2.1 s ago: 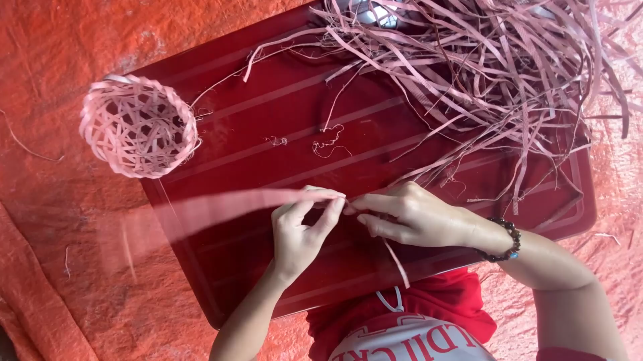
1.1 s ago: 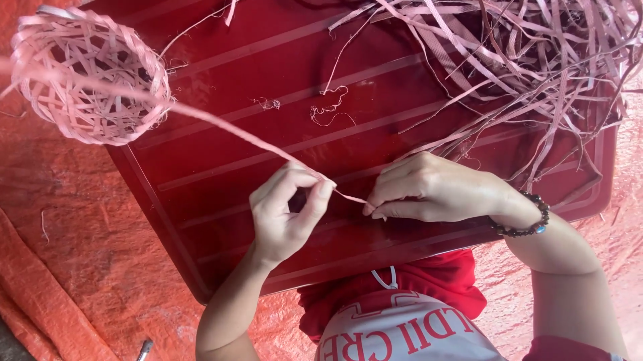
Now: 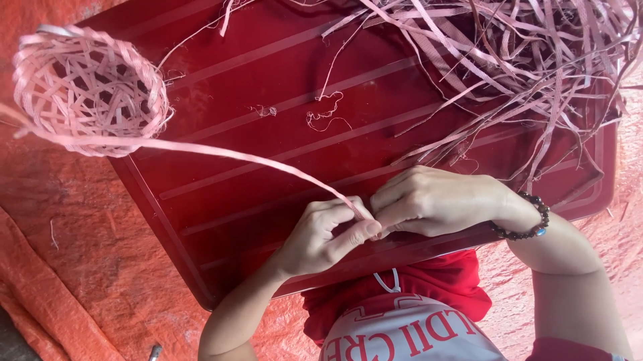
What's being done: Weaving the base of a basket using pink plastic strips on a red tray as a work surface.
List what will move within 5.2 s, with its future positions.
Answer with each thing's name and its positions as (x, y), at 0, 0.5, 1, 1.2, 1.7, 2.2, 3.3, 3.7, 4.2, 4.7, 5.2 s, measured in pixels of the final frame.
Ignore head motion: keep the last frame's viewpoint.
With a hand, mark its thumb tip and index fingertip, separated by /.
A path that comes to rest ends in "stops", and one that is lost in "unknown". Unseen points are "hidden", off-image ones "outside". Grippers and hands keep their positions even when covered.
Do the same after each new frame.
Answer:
pink plastic strip with a split end: (246, 157) (243, 167) (276, 155) (285, 154) (313, 147) (312, 183) (330, 193) (324, 186) (338, 191) (312, 216) (272, 196)
pink plastic strip: hidden hidden hidden hidden hidden hidden hidden hidden (468, 62) (366, 207) (456, 113)
left hand: (378, 223)/(377, 235) (366, 204)/(361, 213) (375, 208)/(369, 216) (357, 197)/(355, 211) (374, 210)/(372, 229) (362, 198)/(359, 207) (344, 201)/(354, 166) (342, 188)/(356, 166) (354, 197)/(369, 178) (353, 218)/(366, 188) (291, 192)/(294, 163)
right hand: (380, 231)/(375, 237) (371, 227)/(376, 228) (375, 235)/(390, 229) (374, 239)/(390, 232) (379, 239)/(385, 240) (366, 229)/(387, 233) (388, 204)/(378, 208) (483, 56)/(496, 55) (460, 58)/(458, 53) (392, 197)/(381, 184) (459, 124)/(455, 112)

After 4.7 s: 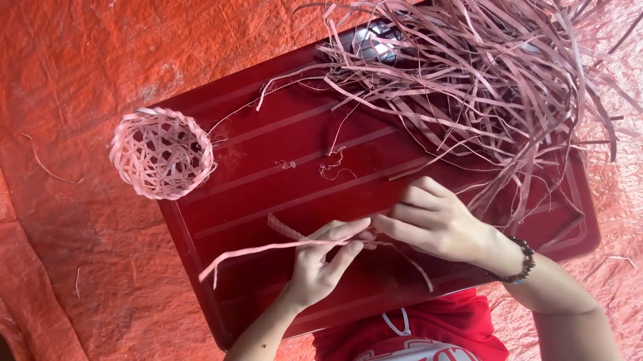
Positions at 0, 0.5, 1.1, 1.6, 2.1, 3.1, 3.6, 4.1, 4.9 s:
pink plastic strip with a split end: (323, 243) (292, 226) (314, 207) (316, 210) (319, 210) (327, 208) (328, 211) (335, 215) (337, 219)
pink plastic strip: (367, 236) (429, 161) (330, 202) (332, 204) (334, 205) (335, 208) (339, 210) (351, 217) (356, 212)
pink plastic strip: hidden hidden hidden hidden hidden (450, 152) (456, 83) (388, 184) (361, 210)
left hand: (356, 245)/(366, 220) (307, 224)/(310, 200) (329, 208)/(336, 192) (333, 210)/(338, 194) (338, 212)/(339, 198) (340, 217)/(334, 212) (343, 220)/(338, 214) (352, 226)/(334, 204) (354, 227)/(346, 217)
right hand: (386, 227)/(378, 217) (432, 170)/(428, 161) (360, 238)/(356, 235) (357, 233)/(355, 234) (356, 234)/(356, 235) (449, 154)/(452, 147) (529, 156)/(514, 140) (430, 202)/(407, 197) (426, 204)/(435, 213)

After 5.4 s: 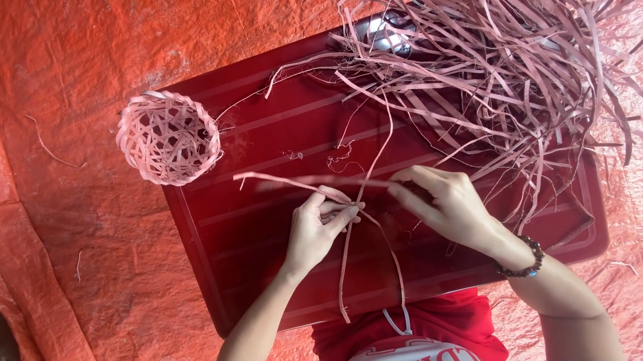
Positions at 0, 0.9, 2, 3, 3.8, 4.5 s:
pink plastic strip: (357, 203) (350, 199) stops
pink plastic strip: (377, 183) (357, 193) (448, 123) (457, 121) (442, 171) (448, 168)
left hand: (358, 209)/(351, 203) (349, 204)/(328, 193) (341, 219)/(352, 203) (347, 218)/(354, 204) stops
right hand: (394, 193)/(392, 184) (368, 213)/(376, 196) (472, 146)/(454, 146) (468, 128)/(461, 127) (474, 174)/(467, 169) (482, 170)/(472, 163)

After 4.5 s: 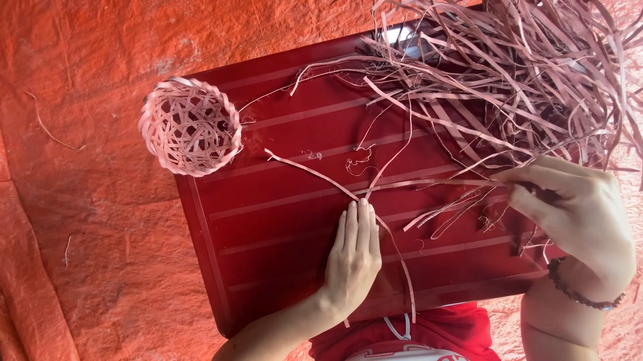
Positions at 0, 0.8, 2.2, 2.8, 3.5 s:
pink plastic strip: (472, 182) (443, 172) (369, 197) stops
right hand: (507, 187)/(497, 179) (470, 172)/(456, 169) (380, 196)/(375, 190) (378, 199)/(373, 195) (377, 202)/(377, 195)

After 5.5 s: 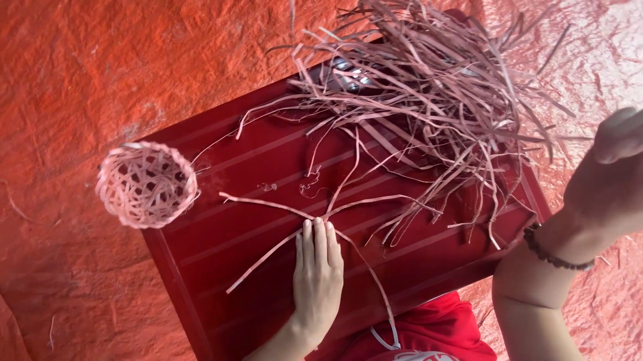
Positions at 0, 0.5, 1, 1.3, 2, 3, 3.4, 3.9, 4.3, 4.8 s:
pink plastic strip: hidden (419, 197) (421, 210) (432, 205) (417, 201) (405, 208) (401, 213) (394, 218) (397, 209) (393, 213)
left hand: (330, 245)/(327, 224) (330, 243)/(328, 223) (312, 248)/(328, 222) (306, 248)/(329, 222) (305, 246)/(326, 223) (336, 240)/(327, 226) (332, 242)/(327, 225) (311, 245)/(327, 224) stops
right hand: outside/(628, 152) (427, 196)/(433, 192) (407, 207)/(418, 199) (421, 208)/(434, 200) (411, 200)/(397, 200) (391, 205)/(395, 205) (383, 213)/(390, 208) (376, 219)/(380, 214) (391, 207)/(394, 206) (383, 211)/(390, 206)

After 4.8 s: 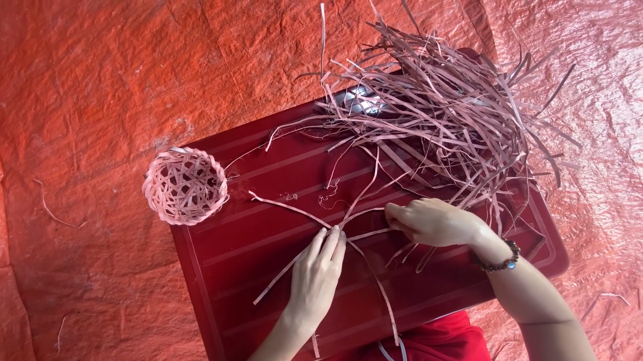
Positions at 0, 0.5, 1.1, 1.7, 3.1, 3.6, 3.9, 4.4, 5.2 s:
pink plastic strip: (402, 230) (387, 237) (381, 235) (377, 235) (342, 242) stops
right hand: (392, 227)/(399, 223) (378, 240)/(389, 232) (376, 236)/(384, 233) (387, 233)/(396, 229) (372, 239)/(382, 234) (375, 239)/(379, 232) (371, 236)/(377, 231) (366, 231)/(376, 226) (374, 234)/(376, 217)

